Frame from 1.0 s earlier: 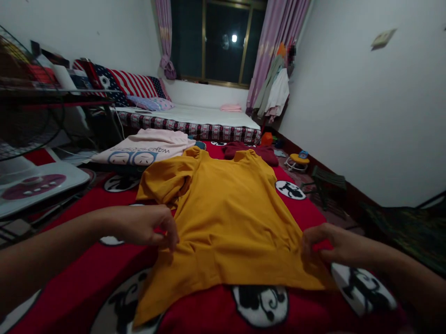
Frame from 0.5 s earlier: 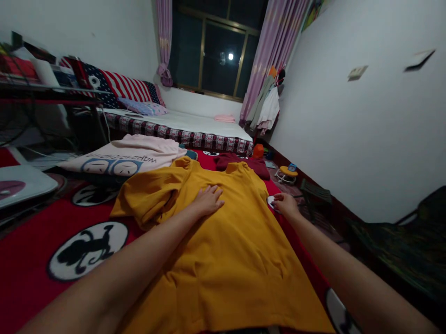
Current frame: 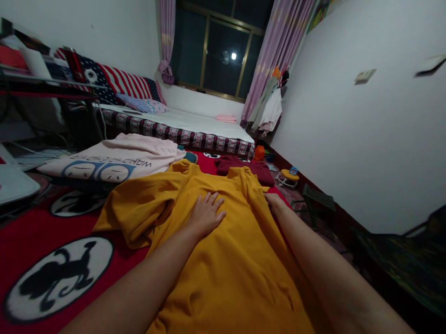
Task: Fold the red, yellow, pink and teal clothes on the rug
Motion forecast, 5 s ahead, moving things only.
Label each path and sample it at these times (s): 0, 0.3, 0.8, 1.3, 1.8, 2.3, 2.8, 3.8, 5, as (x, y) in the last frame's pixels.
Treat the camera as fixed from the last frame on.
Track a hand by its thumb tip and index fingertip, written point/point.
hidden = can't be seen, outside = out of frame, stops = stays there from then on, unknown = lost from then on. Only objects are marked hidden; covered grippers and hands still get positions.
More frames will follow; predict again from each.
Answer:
yellow long-sleeved top: (226, 237) (225, 237) (221, 234) (224, 236) (224, 235) (226, 234) (228, 238) (216, 239) (228, 241)
left hand: (224, 212)/(224, 201) (223, 208)/(222, 195) (201, 202)/(204, 184) (206, 202)/(205, 187) (213, 205)/(217, 196) (219, 207)/(221, 196) (223, 209)/(227, 201) (108, 215)/(105, 202) (227, 232)/(236, 217)
right hand: (257, 191)/(261, 194) (255, 180)/(252, 179) (245, 199)/(237, 184) (298, 184)/(296, 182) (260, 185)/(264, 175) (261, 182)/(263, 182) (255, 213)/(253, 203) (232, 213)/(230, 203) (276, 203)/(270, 200)

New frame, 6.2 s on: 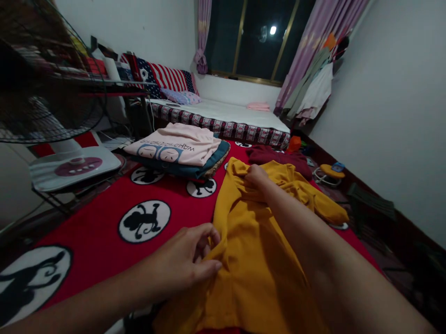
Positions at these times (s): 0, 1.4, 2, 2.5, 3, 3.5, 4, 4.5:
yellow long-sleeved top: (256, 227) (276, 232) (282, 234) (276, 221) (273, 216) (271, 211) (274, 226) (273, 230)
left hand: (219, 264)/(217, 250) (230, 292)/(236, 282) (247, 280)/(252, 284) (250, 196)/(249, 182) (251, 197)/(249, 187) (253, 199)/(252, 187) (253, 197)/(249, 185) (252, 198)/(253, 190)
right hand: (241, 174)/(248, 171) (291, 196)/(284, 191) (264, 214)/(262, 210) (276, 182)/(269, 179) unknown

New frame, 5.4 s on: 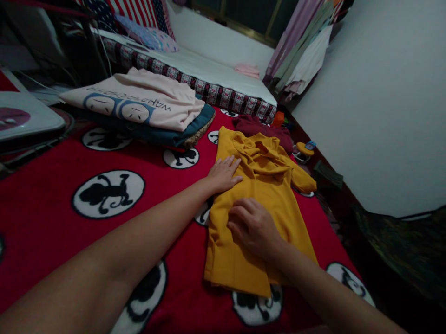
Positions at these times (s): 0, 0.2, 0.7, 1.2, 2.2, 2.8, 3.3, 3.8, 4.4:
right hand: (233, 221)/(230, 216) (260, 201)/(257, 204) (272, 162)/(275, 157) unknown

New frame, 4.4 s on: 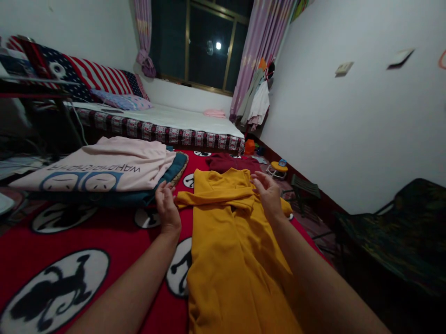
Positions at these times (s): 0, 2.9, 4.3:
yellow long-sleeved top: (233, 237) (234, 235) (230, 226)
left hand: (165, 189)/(165, 182) (143, 190)/(136, 181) (225, 175)/(224, 176)
right hand: (255, 180)/(254, 173) (231, 195)/(226, 188) (232, 204)/(229, 204)

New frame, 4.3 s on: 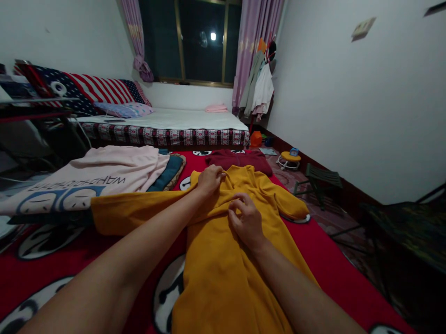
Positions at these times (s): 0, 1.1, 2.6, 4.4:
yellow long-sleeved top: (233, 234) (232, 233) (237, 257) (233, 235)
left hand: (224, 175)/(223, 176) (195, 203)/(194, 184) (251, 264)/(241, 276) (221, 232)/(226, 229)
right hand: (232, 209)/(229, 210) (228, 208)/(231, 215) (245, 217)/(239, 216) unknown

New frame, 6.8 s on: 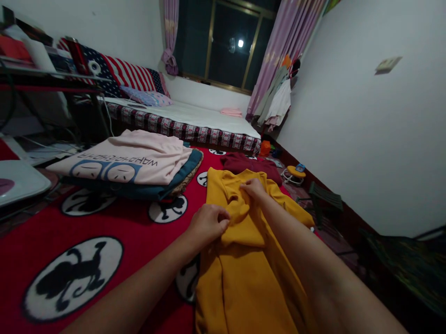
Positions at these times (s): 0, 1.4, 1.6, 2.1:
yellow long-sleeved top: (247, 237) (262, 270) (262, 275) (256, 260)
left hand: (225, 221)/(231, 222) (214, 266)/(243, 251) (221, 309)/(257, 298) (229, 285)/(232, 294)

